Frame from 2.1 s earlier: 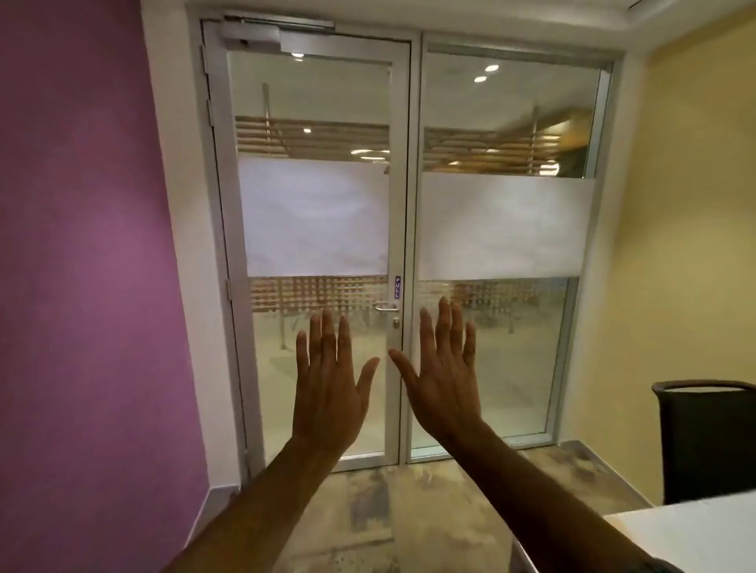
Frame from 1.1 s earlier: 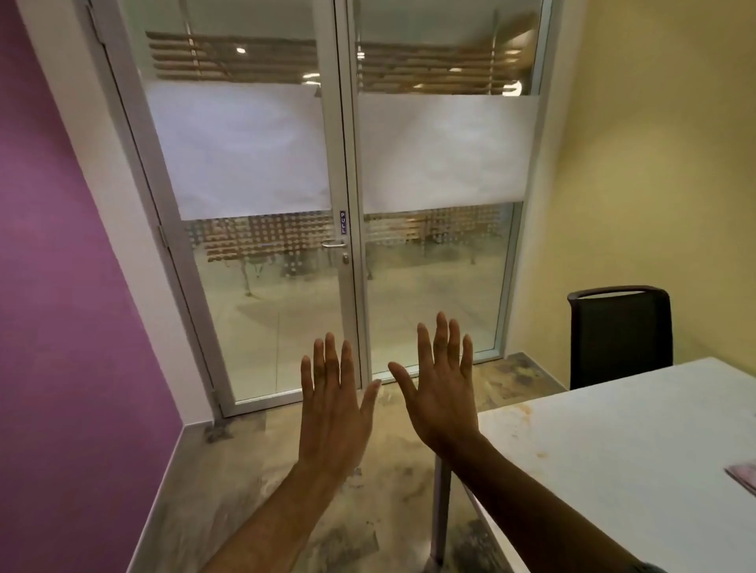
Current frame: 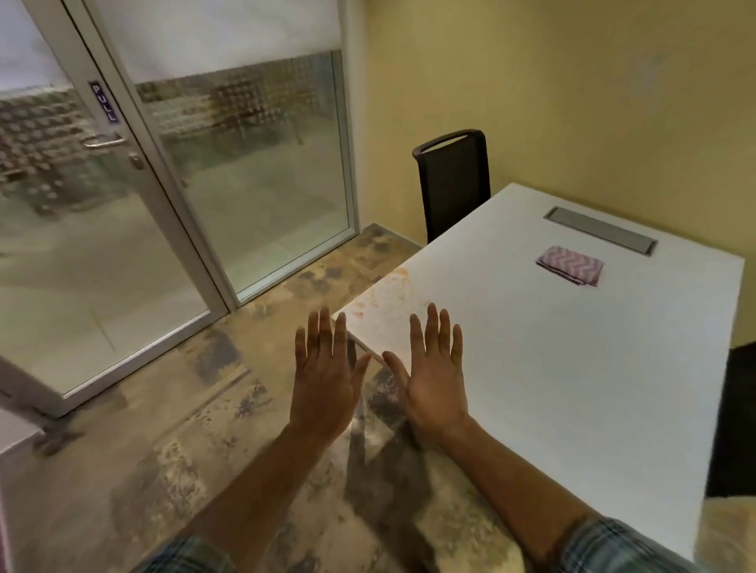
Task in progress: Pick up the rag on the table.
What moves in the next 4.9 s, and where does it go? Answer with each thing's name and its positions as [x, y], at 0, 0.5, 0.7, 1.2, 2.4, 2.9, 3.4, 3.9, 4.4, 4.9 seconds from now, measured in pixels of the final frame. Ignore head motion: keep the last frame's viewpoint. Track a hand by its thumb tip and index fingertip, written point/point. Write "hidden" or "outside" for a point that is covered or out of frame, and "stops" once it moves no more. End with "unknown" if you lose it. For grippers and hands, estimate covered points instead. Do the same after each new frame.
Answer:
left hand: [368, 352]/[339, 317] [408, 355]/[384, 321] [414, 347]/[389, 315] [412, 337]/[398, 309] [451, 296]/[446, 273] [470, 265]/[470, 247] [522, 253]/[519, 236] [535, 259]/[534, 247] [548, 265]/[550, 251] [550, 271]/[551, 258]
right hand: [387, 352]/[416, 312] [437, 359]/[462, 330] [443, 356]/[468, 326] [429, 341]/[459, 323] [460, 302]/[489, 297] [477, 273]/[506, 274] [530, 256]/[557, 258] [551, 256]/[576, 256] [568, 263]/[590, 267] [573, 267]/[592, 268]

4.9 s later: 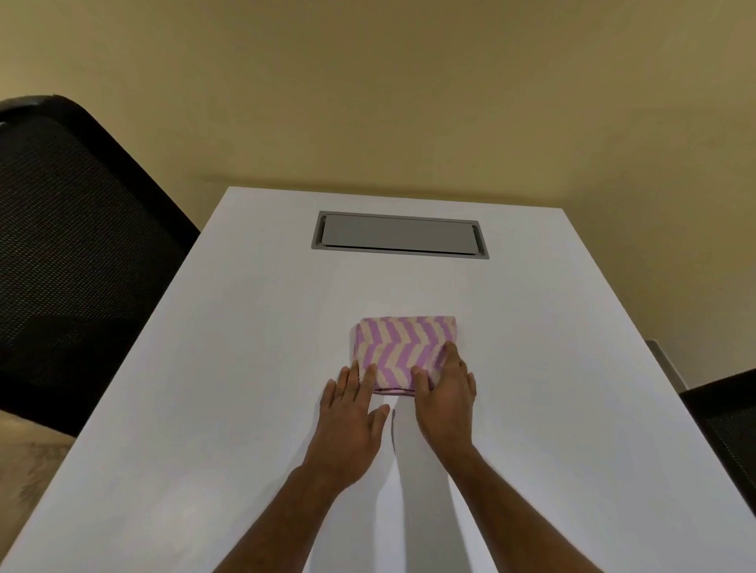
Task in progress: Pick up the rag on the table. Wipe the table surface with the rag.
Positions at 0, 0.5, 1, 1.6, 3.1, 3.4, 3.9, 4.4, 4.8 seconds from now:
pink and white zigzag rag: [406, 353] [397, 386] [357, 520] outside outside outside outside outside outside
left hand: [387, 402]/[370, 360] [342, 425]/[346, 426] [341, 519]/[336, 518] outside outside outside outside outside outside
right hand: [419, 365]/[448, 345] [426, 391]/[448, 370] [390, 535]/[421, 498] outside outside outside outside outside outside

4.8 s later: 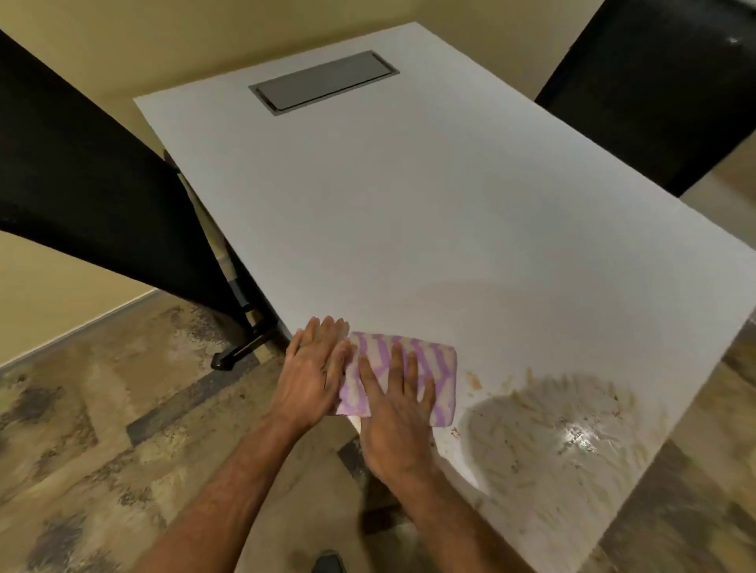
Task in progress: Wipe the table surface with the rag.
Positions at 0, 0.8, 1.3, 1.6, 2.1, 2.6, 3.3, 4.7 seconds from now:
pink and white zigzag rag: [396, 378] [451, 469] [430, 448] [412, 440] [486, 556] [459, 481] [511, 544] [429, 464]
left hand: [342, 346]/[342, 320] [362, 368]/[348, 325] [362, 368]/[348, 326] [363, 371]/[350, 328] [371, 377]/[374, 332] [392, 382]/[405, 337] stops
right hand: [359, 412]/[365, 348] [420, 488]/[455, 435] [388, 458]/[420, 395] [377, 474]/[391, 401] [441, 554]/[485, 511] [411, 465]/[453, 421] [476, 504]/[517, 495] [389, 470]/[426, 414]

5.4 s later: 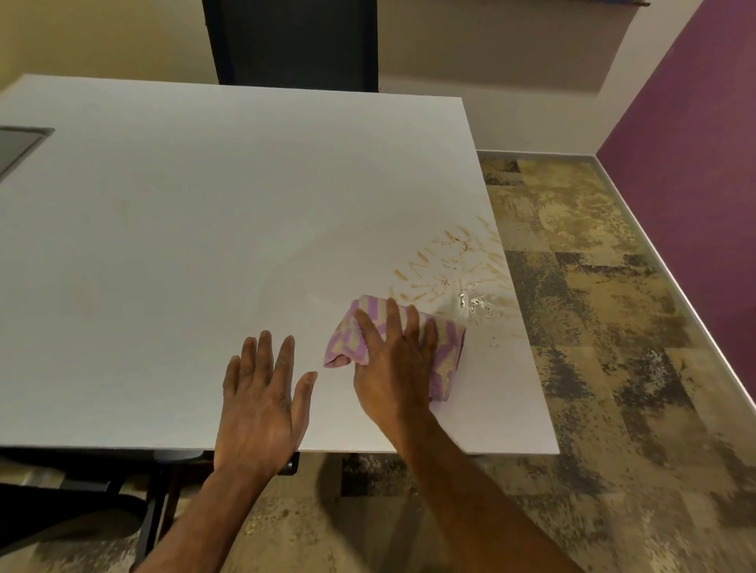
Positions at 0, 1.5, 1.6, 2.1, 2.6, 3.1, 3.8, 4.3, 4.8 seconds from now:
pink and white zigzag rag: [399, 346] [375, 350] [372, 338] [407, 291] [490, 304] [452, 339] [422, 290] [426, 262] [462, 244]
left hand: [307, 378]/[284, 340] [296, 351]/[280, 319] [298, 349]/[283, 316] [303, 343]/[287, 310] [303, 344]/[287, 312] [306, 345]/[288, 315] [348, 285]/[332, 261] [336, 250]/[323, 230] [342, 231]/[331, 214]
right hand: [357, 357]/[361, 305] [339, 388]/[330, 331] [333, 370]/[329, 317] [375, 295]/[379, 265] [441, 299]/[475, 267] [420, 357]/[423, 310] [383, 316]/[393, 268] [389, 264]/[403, 227] [412, 238]/[447, 210]

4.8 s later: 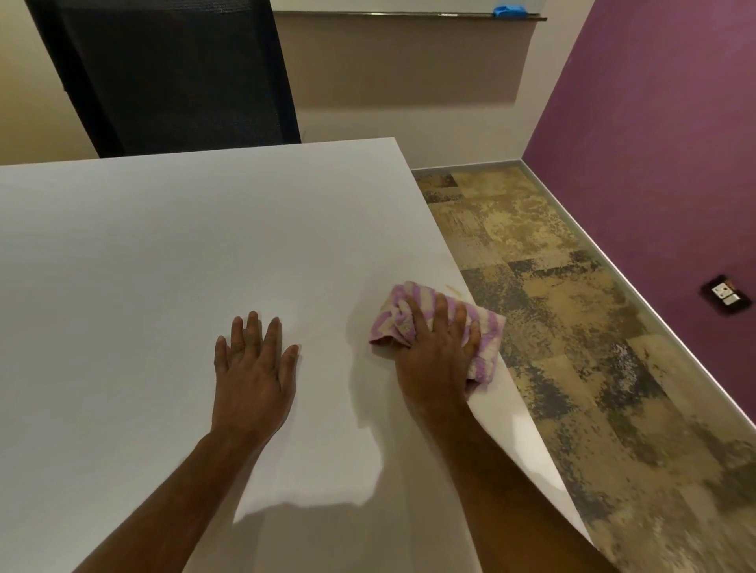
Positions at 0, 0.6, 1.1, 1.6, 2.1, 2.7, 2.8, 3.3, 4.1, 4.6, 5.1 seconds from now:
pink and white zigzag rag: [439, 332] [507, 396] [396, 418] [367, 339] [395, 298] [457, 299] [462, 306] [493, 373] [372, 416] [360, 314] [422, 279]
left hand: [289, 350]/[272, 321] [290, 350]/[273, 325] [288, 341]/[278, 314] [298, 323]/[291, 296] [309, 321]/[302, 296] [314, 323]/[304, 297] [314, 323]/[304, 297] [315, 324]/[304, 299] [301, 315]/[302, 293] [296, 290]/[296, 267] [314, 300]/[311, 273]
right hand: [379, 335]/[413, 291] [459, 424]/[486, 367] [338, 487]/[341, 408] [312, 370]/[325, 316] [345, 304]/[369, 260] [445, 316]/[444, 266] [451, 324]/[451, 272] [452, 395]/[477, 339] [325, 437]/[326, 396] [312, 334]/[320, 284] [387, 276]/[404, 235]

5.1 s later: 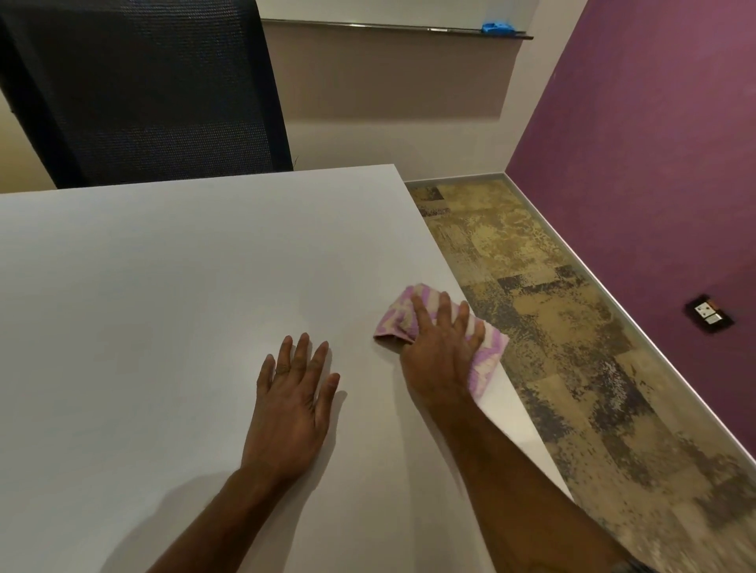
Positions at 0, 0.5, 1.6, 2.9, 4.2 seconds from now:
pink and white zigzag rag: [442, 337] [480, 372] outside outside outside
left hand: [329, 379]/[320, 338] [330, 382]/[318, 344] [333, 499]/[308, 448] outside outside
right hand: [403, 333]/[420, 287] [427, 374]/[455, 326] outside/[538, 544] outside outside

